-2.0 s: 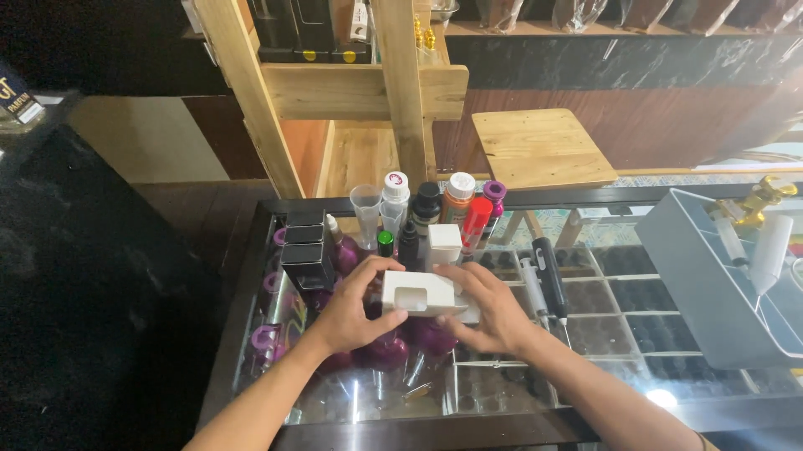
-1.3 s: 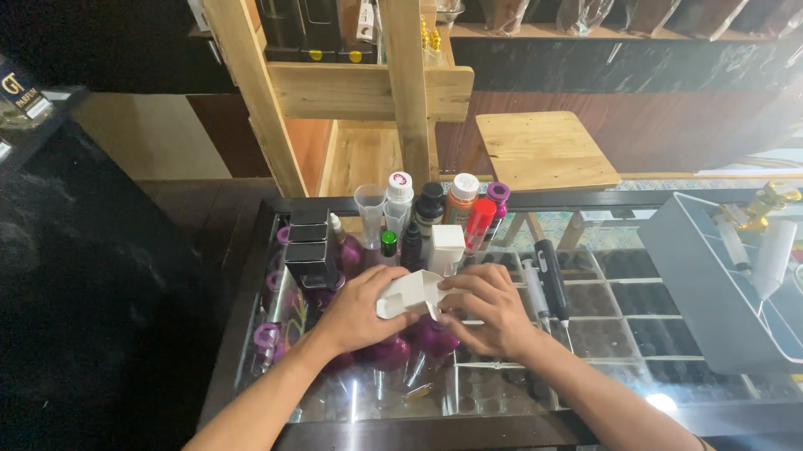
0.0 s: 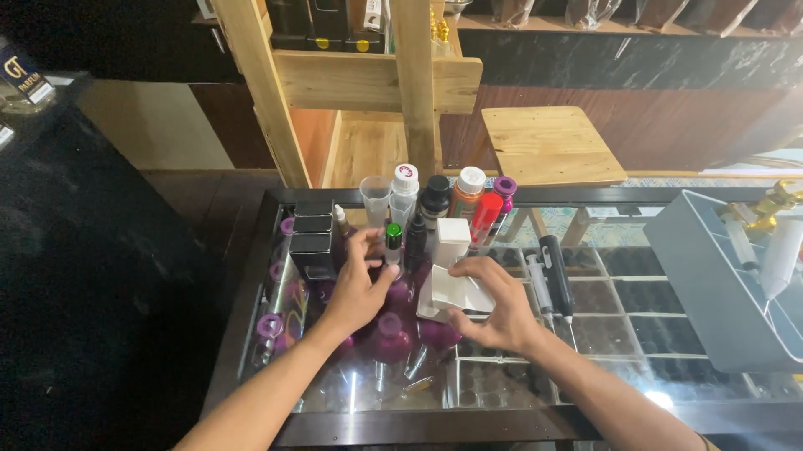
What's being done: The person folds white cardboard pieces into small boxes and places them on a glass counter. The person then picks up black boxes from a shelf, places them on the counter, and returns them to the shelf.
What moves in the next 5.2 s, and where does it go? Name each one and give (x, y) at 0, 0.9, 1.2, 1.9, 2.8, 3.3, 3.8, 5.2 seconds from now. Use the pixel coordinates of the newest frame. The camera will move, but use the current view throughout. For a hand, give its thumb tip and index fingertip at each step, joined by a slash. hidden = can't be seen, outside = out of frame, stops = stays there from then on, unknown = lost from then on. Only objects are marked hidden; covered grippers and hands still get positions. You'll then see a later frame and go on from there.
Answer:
small bottle with green cap: (393, 243) (406, 247) (434, 282) (438, 282) (439, 279) (432, 278) hidden hidden
left hand: (395, 269)/(375, 234) (422, 262)/(399, 225) (446, 293)/(443, 264) (448, 293)/(448, 262) (449, 320)/(429, 244) (437, 283)/(428, 257) (432, 283)/(431, 275) (440, 290)/(429, 269)
right hand: (445, 313)/(450, 272) (442, 316)/(448, 258) (442, 315)/(447, 257) (445, 306)/(455, 251) (470, 289)/(465, 255) (459, 299)/(461, 255) (463, 284)/(482, 241) (451, 289)/(451, 275)

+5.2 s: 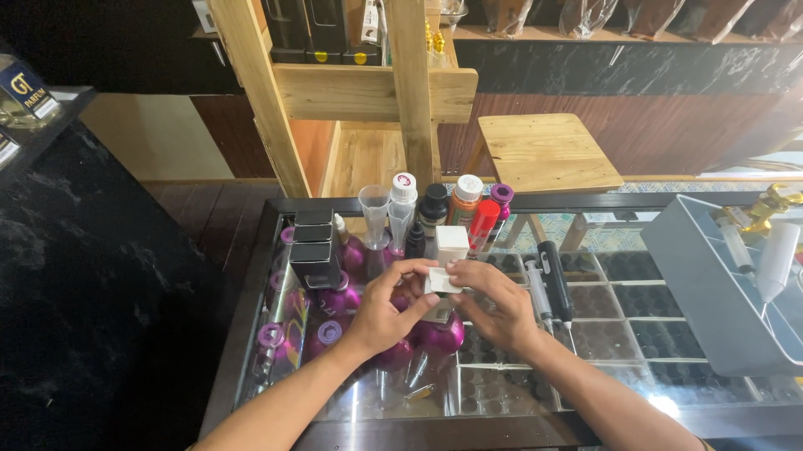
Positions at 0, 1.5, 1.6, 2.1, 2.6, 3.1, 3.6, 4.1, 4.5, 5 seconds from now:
white cardboard box with window: (439, 291) (438, 293) (438, 293) (438, 294) (437, 292) (439, 289) (440, 297) (410, 264) (414, 261) (415, 259)
left hand: (438, 296)/(427, 275) (437, 302)/(432, 292) (436, 303)/(432, 292) (436, 303)/(439, 293) (436, 303)/(439, 292) (433, 312)/(429, 266) (433, 321)/(433, 270) (407, 285)/(397, 242) (411, 295)/(396, 250) (400, 295)/(388, 297)
right hand: (449, 295)/(448, 281) (441, 306)/(442, 295) (441, 305)/(443, 296) (442, 303)/(445, 296) (442, 306)/(444, 291) (440, 310)/(448, 286) (445, 312)/(450, 276) (453, 285)/(453, 249) (450, 292)/(452, 263) (431, 315)/(432, 311)

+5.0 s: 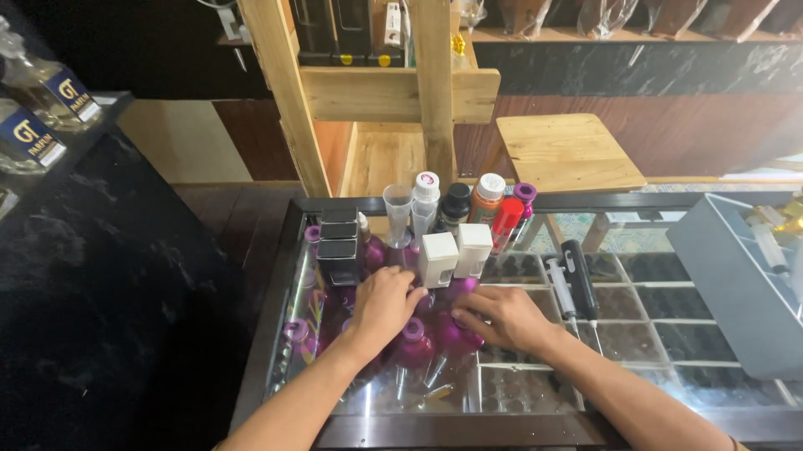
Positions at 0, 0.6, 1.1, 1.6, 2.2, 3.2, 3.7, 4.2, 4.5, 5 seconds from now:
black box: (340, 262) (340, 262) (335, 270) (335, 274) (227, 336) outside outside outside stops
left hand: (424, 296)/(411, 298) (390, 305)/(378, 298) (356, 290)/(312, 259) (352, 299)/(314, 260) (243, 357)/(194, 311) outside outside outside outside outside
right hand: (457, 315)/(457, 311) (413, 309)/(409, 281) (349, 289)/(350, 259) (343, 294)/(349, 255) (226, 356)/(235, 315) outside outside outside outside outside

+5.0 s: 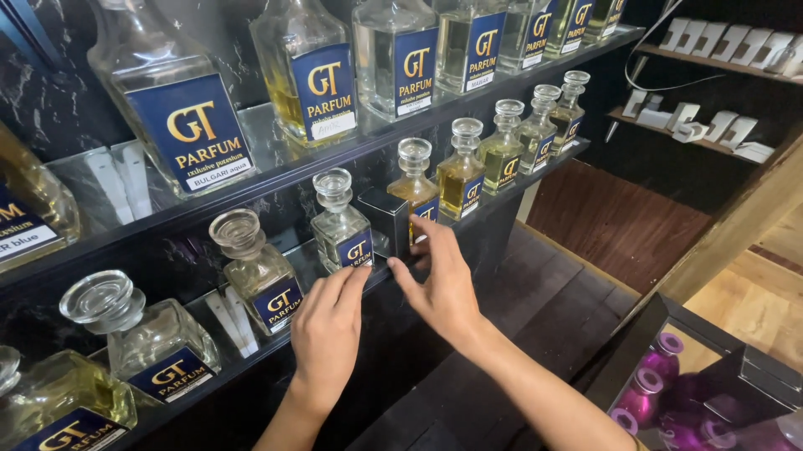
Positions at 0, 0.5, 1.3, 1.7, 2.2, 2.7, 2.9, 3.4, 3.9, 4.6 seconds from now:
black box: (759, 388) (759, 388) (759, 388) (750, 403) (764, 422) (679, 369) (592, 330) (405, 281) (323, 266) (315, 260)
left hand: (359, 279)/(366, 266) (360, 278)/(363, 269) (693, 439)/(690, 386) (729, 430)/(713, 380) (753, 419)/(736, 381) (648, 413)/(631, 359) (566, 373)/(540, 333) (393, 330)/(384, 316) (327, 373)/(339, 313) (311, 385)/(336, 314)
right hand: (392, 262)/(411, 220) (385, 269)/(411, 221) (735, 410)/(763, 378) (768, 432)/(793, 419) outside (722, 409)/(721, 332) (621, 379)/(637, 291) (405, 331)/(430, 241) (324, 315)/(327, 251) (336, 302)/(329, 248)

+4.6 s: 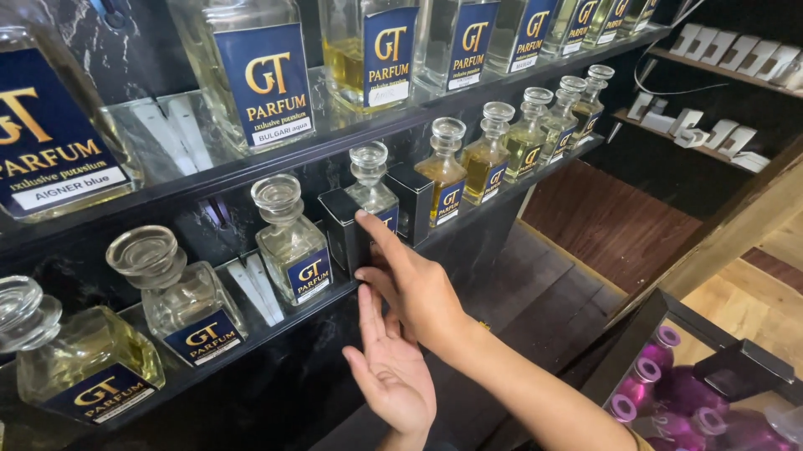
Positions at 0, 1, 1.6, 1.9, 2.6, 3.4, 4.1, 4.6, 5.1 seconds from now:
black box: (743, 371) (743, 371) (748, 368) (750, 378) (775, 375) (715, 352) (505, 208) (474, 181) (459, 183)
left hand: (343, 350)/(365, 284) (652, 379)/(650, 357) (743, 390)/(747, 337) (750, 383)/(756, 349) (766, 423)/(772, 353) (670, 378)/(659, 358) (509, 275)/(493, 244) (491, 245)/(477, 216) (486, 248)/(473, 218)
right hand: (366, 272)/(365, 218) (646, 356)/(646, 340) (790, 410)/outside (793, 410)/outside outside (734, 405)/outside (504, 247)/(546, 190) (478, 219)/(515, 167) (473, 216)/(477, 204)

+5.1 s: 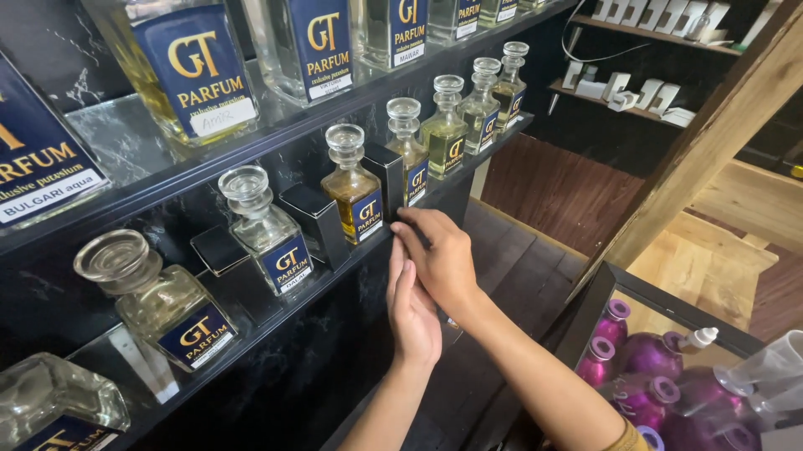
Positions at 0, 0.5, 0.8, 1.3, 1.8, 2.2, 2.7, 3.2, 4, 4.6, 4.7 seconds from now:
white cardboard box with window: outside outside outside outside outside (778, 443) (744, 432) (641, 312) (640, 292) stops
left hand: (409, 261)/(396, 227) (448, 276)/(438, 241) (604, 317)/(606, 293) outside/(785, 416) outside outside outside/(776, 402) (640, 332)/(644, 289) (663, 378)/(670, 360) outside outside
right hand: (394, 226)/(396, 212) (443, 248)/(441, 236) (620, 320)/(622, 300) outside outside outside outside/(793, 402) (630, 379)/(643, 339) (730, 446)/(745, 439) outside outside

